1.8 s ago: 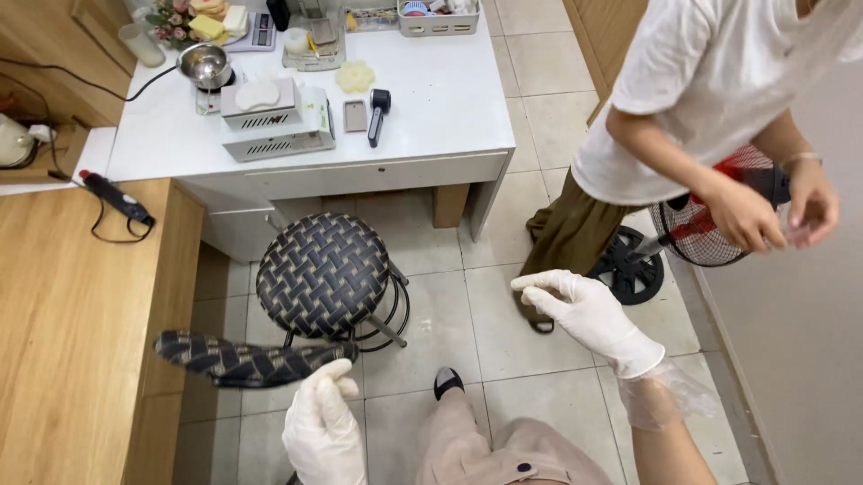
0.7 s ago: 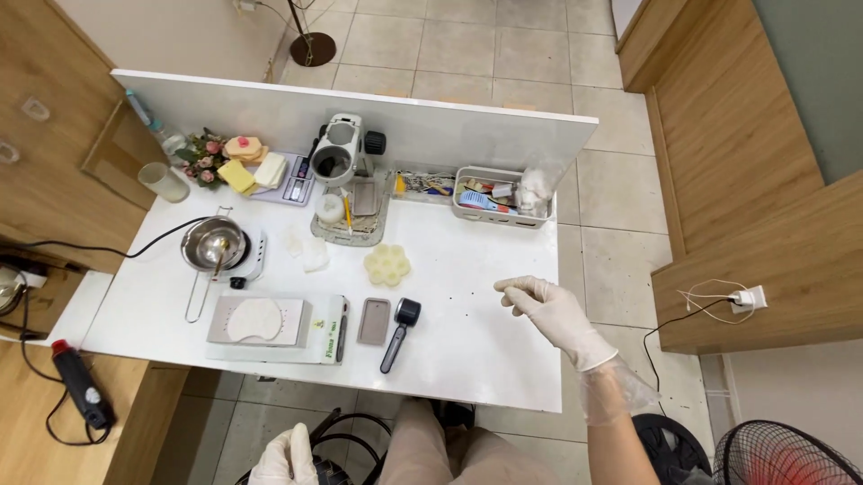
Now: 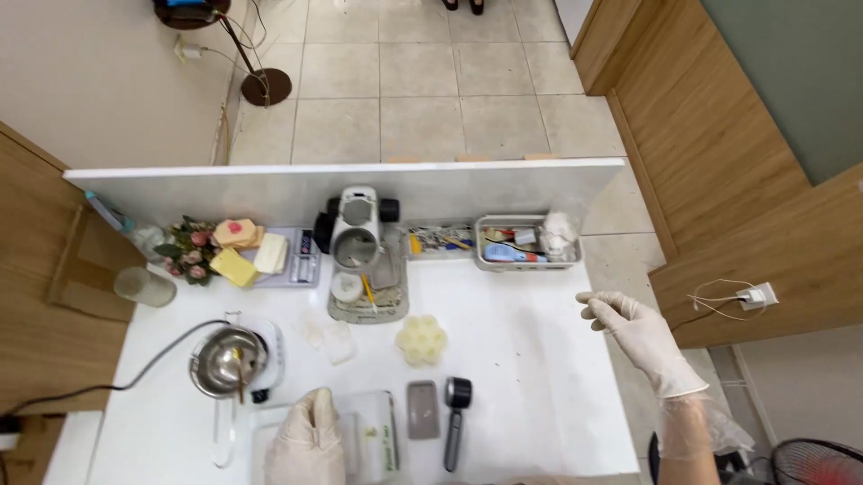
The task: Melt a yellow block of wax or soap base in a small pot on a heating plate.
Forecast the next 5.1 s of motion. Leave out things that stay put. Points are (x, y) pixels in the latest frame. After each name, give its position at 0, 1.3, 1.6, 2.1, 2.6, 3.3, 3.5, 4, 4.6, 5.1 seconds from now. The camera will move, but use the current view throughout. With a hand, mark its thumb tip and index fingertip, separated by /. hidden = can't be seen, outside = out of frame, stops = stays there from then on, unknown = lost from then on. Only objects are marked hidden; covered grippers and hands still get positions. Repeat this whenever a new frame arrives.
left hand: (329, 400)/(324, 399) (303, 327)/(309, 322) (315, 373)/(313, 362) (332, 456)/(325, 438) (261, 465)/(260, 456) (204, 461)/(213, 457) (184, 469)/(193, 475) outside outside/(101, 470) (215, 430)/(217, 432)
right hand: (592, 307)/(579, 303) (579, 390)/(577, 388) (570, 396)/(563, 387) (573, 397)/(559, 380) (502, 403)/(489, 386) (402, 387)/(400, 374) (401, 389)/(401, 376) (419, 391)/(415, 377) (437, 382)/(432, 371) (380, 370)/(382, 361)

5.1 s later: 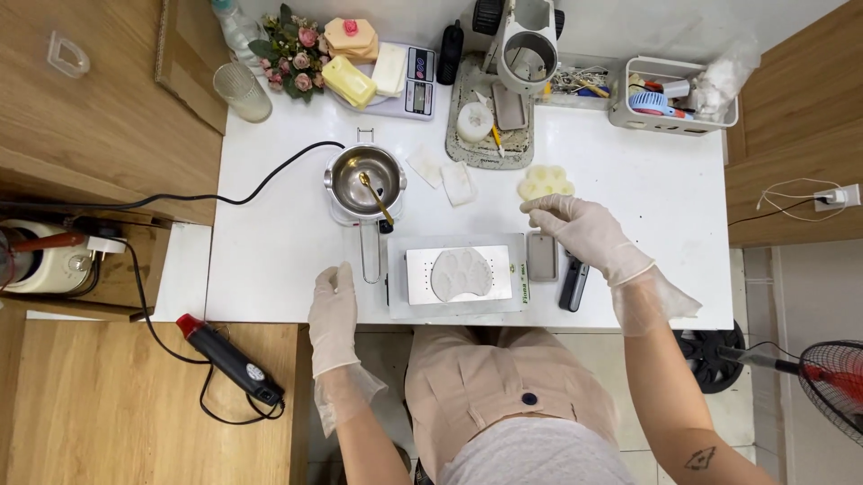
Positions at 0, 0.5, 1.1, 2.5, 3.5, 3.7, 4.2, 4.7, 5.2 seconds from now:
yellow wax slab: (348, 81) (348, 81) (348, 81) (345, 57) outside (522, 75) (547, 193) (536, 210) (527, 204)
yellow wax slab: hidden hidden hidden (347, 92) (378, 24) (465, 115) (499, 195) (491, 206) (487, 201)
left hand: (343, 265)/(332, 270) (297, 212)/(285, 208) (343, 58)/(275, 83) (338, 82)/(305, 80) (361, 11)/(402, 30) (443, 87)/(482, 117) (533, 219)/(525, 161) (522, 236)/(489, 158) (534, 226)/(489, 158)
right hand: (534, 218)/(527, 211) (533, 227)/(530, 222) (581, 256)/(582, 249) (574, 262)/(579, 255) (557, 191)/(551, 174) (546, 124)/(540, 95) (523, 170)/(505, 150) (512, 185)/(497, 165) (507, 189)/(491, 165)

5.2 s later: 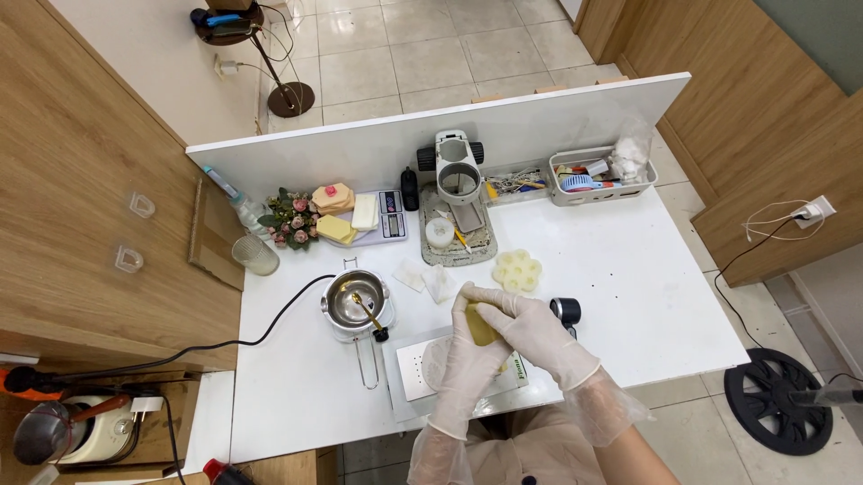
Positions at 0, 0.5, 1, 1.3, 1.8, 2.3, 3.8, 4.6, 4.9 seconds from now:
yellow wax slab: (481, 325) (485, 332) (494, 327) (496, 315) (506, 310) (534, 299) (559, 317) (572, 317) (575, 315)
yellow wax slab: (472, 323) (473, 330) (477, 321) (467, 321) (445, 314) (343, 239) (341, 231) stops
left hand: (519, 335)/(469, 287) (510, 338)/(471, 290) (499, 331)/(476, 283) (477, 312)/(477, 281) (458, 298)/(451, 284) (344, 240)/(326, 244) (405, 284)/(401, 280) (397, 278)/(390, 281) (410, 232)/(393, 239)
right hand: (481, 311)/(466, 294) (484, 311)/(469, 297) (495, 299)/(477, 287) (504, 283)/(486, 273) (514, 291)/(503, 276) (544, 276)/(535, 271) (570, 293)/(562, 287) (582, 294)/(574, 289) (585, 292)/(576, 287)

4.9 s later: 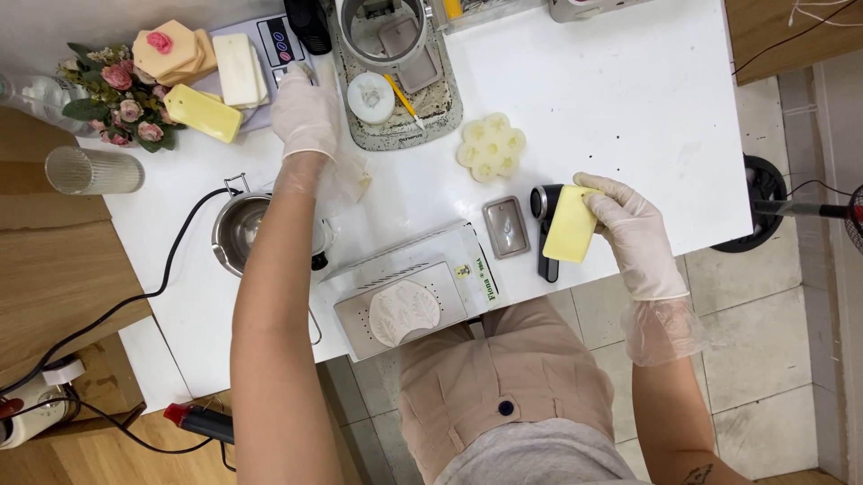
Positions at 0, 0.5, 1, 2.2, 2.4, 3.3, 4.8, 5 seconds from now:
yellow wax slab: (572, 224) (567, 230) (557, 240) (400, 250) (401, 256) (391, 256) (400, 259) (405, 256)
round white wax block: (369, 97) (375, 99) (341, 147) (293, 194) stops
left hand: (332, 69)/(309, 79) (386, 122)/(352, 87) (337, 159)/(328, 124) (365, 263)/(385, 211) (372, 270)/(380, 213) (377, 257)/(366, 212) (388, 275)/(378, 218) (389, 275)/(387, 215)
right hand: (592, 195)/(580, 181) (589, 200)/(576, 185) (579, 210)/(564, 192) (451, 232)/(443, 199) (441, 229)/(436, 209) (397, 224)/(410, 215) (437, 222)/(430, 224) (448, 213)/(435, 222)

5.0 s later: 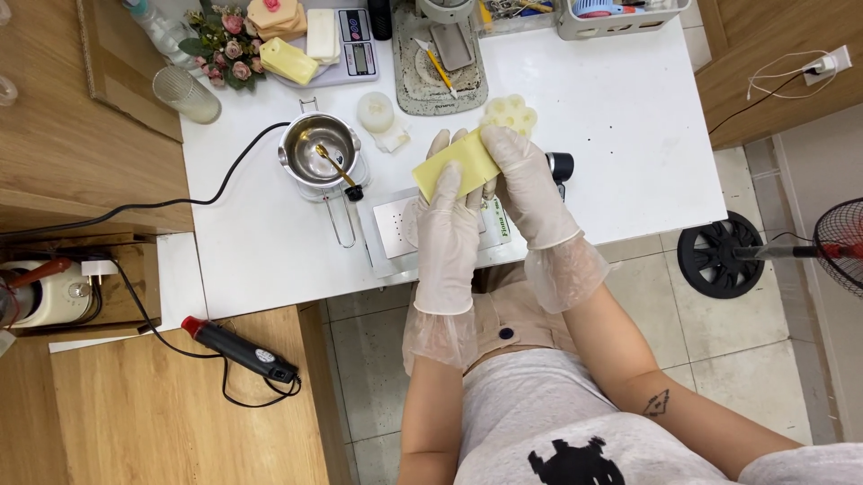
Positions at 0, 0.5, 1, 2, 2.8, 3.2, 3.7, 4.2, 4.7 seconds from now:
yellow wax slab: (457, 166) (458, 167) (455, 169) (461, 171) (459, 181) (471, 188) (467, 190) (467, 181) (457, 175)
left hand: (449, 167)/(446, 134) (450, 169)/(449, 137) (445, 171)/(444, 141) (461, 177)/(445, 140) (485, 197)/(450, 138) (468, 222)/(450, 166) (493, 206)/(499, 215) (488, 197)/(486, 214) (466, 175)/(453, 176)
right hand: (494, 129)/(481, 144) (493, 129)/(473, 143) (486, 137)/(471, 149) (490, 145)/(489, 162) (482, 152)/(483, 164) (484, 161)/(491, 166) (462, 168)/(471, 170) (459, 157)/(472, 166) (455, 149)/(472, 157)

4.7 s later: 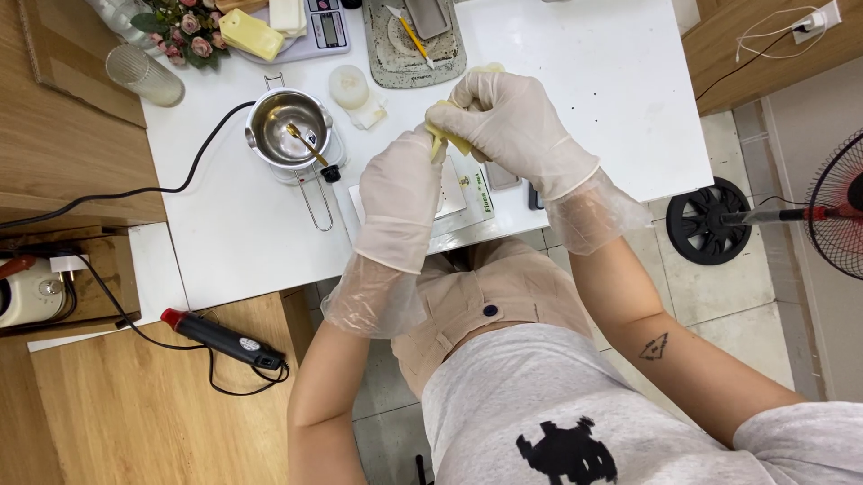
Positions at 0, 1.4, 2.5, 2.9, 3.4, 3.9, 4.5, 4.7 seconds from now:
yellow wax slab: (437, 145) (280, 193) (260, 275) (265, 277) (329, 243) (405, 200) (438, 208) (411, 191)
small yellow wax piece: (456, 132) (425, 108) (304, 141) stops
left hand: (446, 145)/(432, 147) (306, 172)/(311, 166) (259, 256)/(273, 242) (258, 254)/(276, 239) (299, 221)/(331, 193) (397, 165)/(413, 153) (457, 195)/(469, 191) (418, 193)/(436, 197)
right hand: (431, 116)/(450, 125) (423, 99)/(433, 104) (321, 102)/(333, 95) (371, 90)/(383, 84) (419, 115)/(429, 109) (427, 137)/(428, 128) (414, 193)/(426, 182) (399, 158)/(406, 166)

